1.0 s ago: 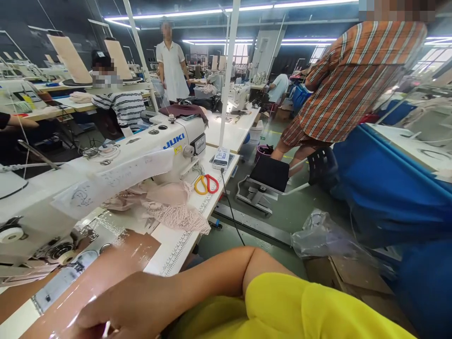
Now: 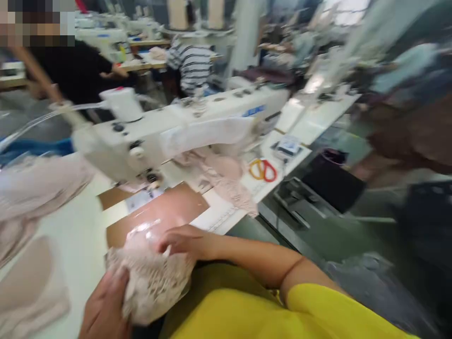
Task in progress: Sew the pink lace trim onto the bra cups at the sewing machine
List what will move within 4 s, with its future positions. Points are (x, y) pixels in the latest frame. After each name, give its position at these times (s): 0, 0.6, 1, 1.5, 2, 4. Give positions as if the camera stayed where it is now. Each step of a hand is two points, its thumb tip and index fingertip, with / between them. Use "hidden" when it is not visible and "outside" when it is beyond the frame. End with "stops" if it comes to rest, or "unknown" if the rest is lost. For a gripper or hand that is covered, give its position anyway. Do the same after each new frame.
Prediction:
pink lace bra cup: (155, 281) (132, 275) (137, 274) (140, 277) (139, 270) (151, 306)
right hand: (160, 250)/(159, 259) (146, 282)/(137, 243) (145, 247)/(152, 260) (142, 264)/(147, 271) (152, 247)/(163, 254) (143, 312)/(150, 293)

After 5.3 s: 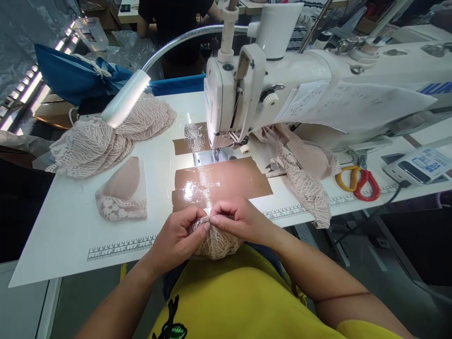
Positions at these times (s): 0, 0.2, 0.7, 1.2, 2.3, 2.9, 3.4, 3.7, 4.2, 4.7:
pink lace bra cup: (214, 239) (213, 238) (216, 239) (228, 242) (215, 233) (195, 178) (206, 188) (199, 173) (196, 170) (186, 176)
left hand: (208, 223)/(205, 230) (198, 218)/(191, 226) (217, 221)/(214, 228) (207, 251)/(206, 258) (202, 198)/(201, 201) (226, 182)/(223, 189) (218, 173)/(221, 168) (213, 165)/(220, 162) (210, 164)/(215, 160) (197, 172)/(201, 161)
right hand: (214, 222)/(214, 222) (217, 221)/(220, 226) (223, 213)/(221, 219) (244, 209)/(241, 214) (224, 199)/(225, 201) (232, 174)/(226, 180) (230, 174)/(219, 172) (231, 172)/(217, 164) (232, 173)/(218, 168) (229, 170)/(218, 166)

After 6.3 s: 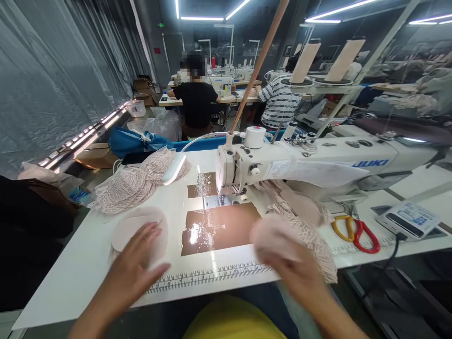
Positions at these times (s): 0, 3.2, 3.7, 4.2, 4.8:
pink lace bra cup: (277, 239) hidden hidden (205, 256) (219, 270)

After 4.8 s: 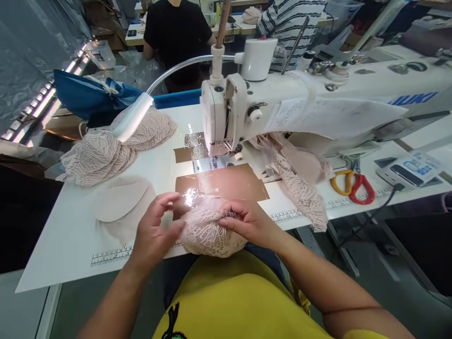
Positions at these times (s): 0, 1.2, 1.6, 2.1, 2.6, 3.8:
pink lace bra cup: (212, 229) (214, 234) (215, 235) (170, 202) (193, 184) (194, 169)
left hand: (187, 220)/(182, 197) (213, 214)/(206, 226) (214, 219)/(212, 226) (153, 176)/(153, 178) (220, 187)/(217, 191) (210, 171)/(216, 166)
right hand: (219, 221)/(219, 223) (216, 213)/(217, 212) (220, 219)/(223, 217) (237, 187)/(234, 184) unknown

